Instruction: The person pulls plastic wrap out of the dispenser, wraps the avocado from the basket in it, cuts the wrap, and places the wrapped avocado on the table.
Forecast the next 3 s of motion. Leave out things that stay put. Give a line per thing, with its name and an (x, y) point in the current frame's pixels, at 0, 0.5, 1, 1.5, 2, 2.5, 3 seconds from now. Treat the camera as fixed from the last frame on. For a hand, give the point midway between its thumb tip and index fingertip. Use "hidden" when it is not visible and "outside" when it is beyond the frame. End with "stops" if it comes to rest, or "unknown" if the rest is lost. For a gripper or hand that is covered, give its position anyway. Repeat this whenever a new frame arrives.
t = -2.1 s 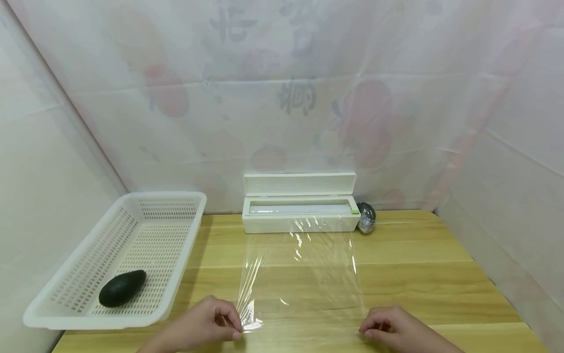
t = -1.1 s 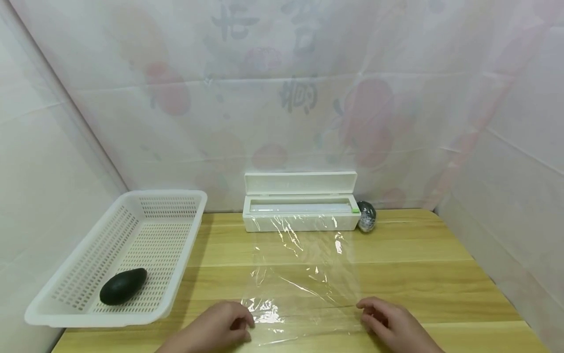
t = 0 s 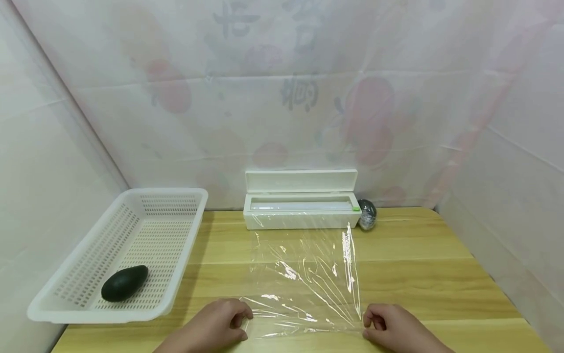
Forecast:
dark green avocado: (125, 283) (125, 283) (125, 283) (125, 283) (131, 280) (134, 274) hidden
left hand: (257, 332) (257, 328) (229, 288) (155, 263) (150, 278) (150, 274) unknown

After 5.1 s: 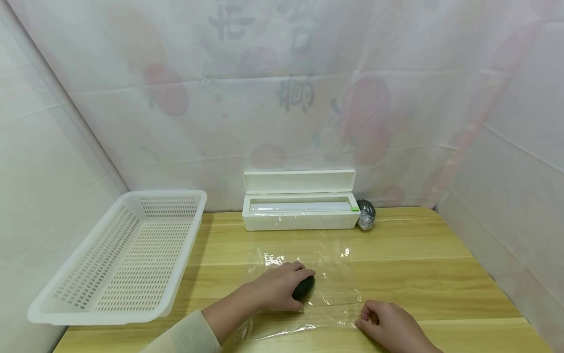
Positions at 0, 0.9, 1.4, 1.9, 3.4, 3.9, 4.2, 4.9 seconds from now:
clear plastic wrap sheet: (306, 276) (307, 276) (304, 275) (303, 276) (303, 266) (303, 262) (302, 262) (299, 258)
left hand: (319, 292) (321, 294) (304, 280) (263, 341) (257, 298) (262, 285) (263, 285) (272, 270)
right hand: (368, 327) (368, 328) (368, 326) (370, 321) (370, 310) (365, 283) (322, 282) (301, 283)

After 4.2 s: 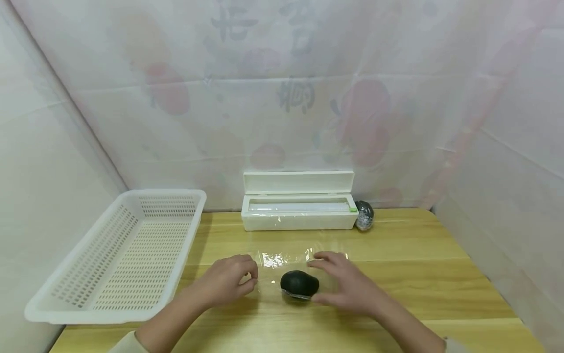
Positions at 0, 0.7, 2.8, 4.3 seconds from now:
left hand: (262, 285) (271, 269) (306, 273) (297, 267)
right hand: (320, 282) (299, 283) unknown

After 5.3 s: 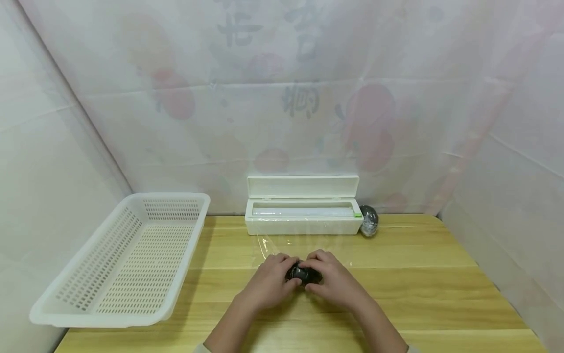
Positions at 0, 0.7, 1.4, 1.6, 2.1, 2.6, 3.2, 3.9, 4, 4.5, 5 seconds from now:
dark green avocado: (303, 274) (302, 271) (302, 271) (302, 269) (301, 264) (302, 258) (301, 253) (302, 248) (302, 248) (300, 242) (302, 243)
clear plastic wrap sheet: (303, 252) (303, 250) (303, 248) (303, 248) (302, 244) (303, 240) (302, 238) (304, 235) stops
left hand: (309, 273) (304, 275) (293, 270) (293, 271) (307, 268) (307, 261) (304, 247) (309, 250) (309, 249) (304, 241) (308, 245)
right hand: (310, 280) (310, 273) (310, 271) (312, 270) (313, 264) (315, 260) (317, 256) (318, 251) (319, 250) (319, 245) (323, 242)

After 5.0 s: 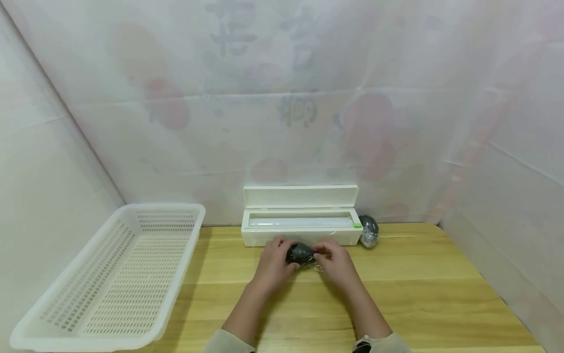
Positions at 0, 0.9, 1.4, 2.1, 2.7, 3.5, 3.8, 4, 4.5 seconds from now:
clear plastic wrap sheet: (302, 242) (302, 242) (301, 242) (301, 242) (301, 242) (303, 243) (303, 243) (303, 243) (314, 252)
left hand: (306, 256) (308, 253) (295, 249) (291, 248) (305, 251) stops
right hand: (322, 253) (315, 255) (317, 252) (317, 252) (318, 250) (318, 250) (318, 250) (318, 250) (350, 234)

